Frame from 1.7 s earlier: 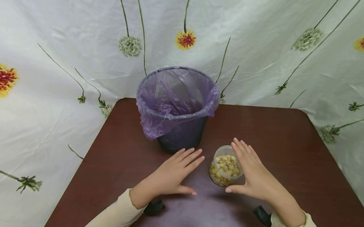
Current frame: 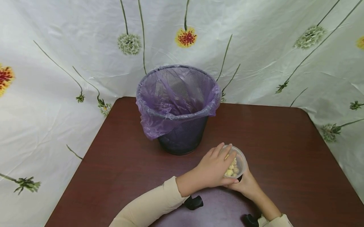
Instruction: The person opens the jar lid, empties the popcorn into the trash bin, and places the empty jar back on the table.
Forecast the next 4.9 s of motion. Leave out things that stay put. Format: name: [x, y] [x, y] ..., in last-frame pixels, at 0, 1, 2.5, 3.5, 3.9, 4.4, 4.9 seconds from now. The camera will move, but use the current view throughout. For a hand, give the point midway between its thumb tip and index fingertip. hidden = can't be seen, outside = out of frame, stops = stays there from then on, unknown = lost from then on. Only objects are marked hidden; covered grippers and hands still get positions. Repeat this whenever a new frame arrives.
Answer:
clear plastic jar: [233, 168] [228, 171] [224, 168] [224, 167] stops
clear round plastic lid: [231, 162] [221, 170] [214, 165] stops
yellow popcorn: [231, 169] [225, 173] [220, 168] [220, 169] [220, 165] [224, 165] [221, 166]
left hand: [229, 165] [220, 174] [215, 162] [214, 167] [213, 160] [212, 168] [213, 165]

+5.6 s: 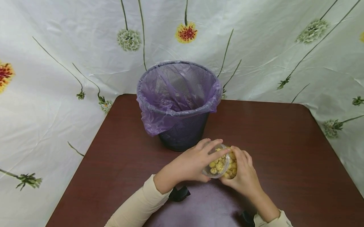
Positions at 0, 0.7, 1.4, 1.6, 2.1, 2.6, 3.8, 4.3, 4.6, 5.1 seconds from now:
clear plastic jar: [225, 162] [224, 162] [223, 162] [223, 161] [225, 163] [226, 160] [232, 158] stops
clear round plastic lid: [216, 160] [215, 160] [214, 160] [213, 158] [214, 162] [213, 156] [193, 177] stops
yellow popcorn: [222, 163] [221, 163] [220, 163] [221, 162] [223, 164] [225, 161] [234, 159] stops
left hand: [212, 164] [213, 162] [209, 158] [209, 154] [211, 163] [208, 153] [192, 176] [187, 164] [173, 148] [128, 108]
right hand: [218, 163] [217, 164] [217, 163] [218, 162] [220, 164] [221, 161] [230, 161] stops

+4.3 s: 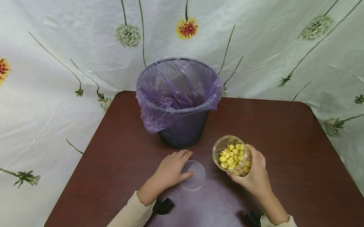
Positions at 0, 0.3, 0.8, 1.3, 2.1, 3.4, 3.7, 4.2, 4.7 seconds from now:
clear plastic jar: [233, 156] [231, 155] [231, 155] [232, 155] [240, 151] [240, 65] [221, 47] [197, 42] [189, 70]
yellow popcorn: [234, 158] [233, 157] [233, 157] [233, 157] [239, 152] [236, 74] [222, 60] [205, 49] [181, 79]
left hand: [187, 163] [173, 146] [127, 106] [127, 83] [134, 85] stops
right hand: [230, 160] [229, 159] [229, 159] [230, 159] [235, 155] [234, 72] [217, 55] [197, 45] [185, 63]

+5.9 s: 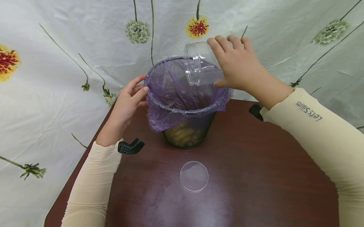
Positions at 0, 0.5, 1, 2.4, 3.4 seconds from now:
clear plastic jar: [205, 64] [225, 46] [252, 63] [243, 150] [234, 170]
right hand: [205, 65] [221, 53] [244, 68] [235, 154] [230, 172]

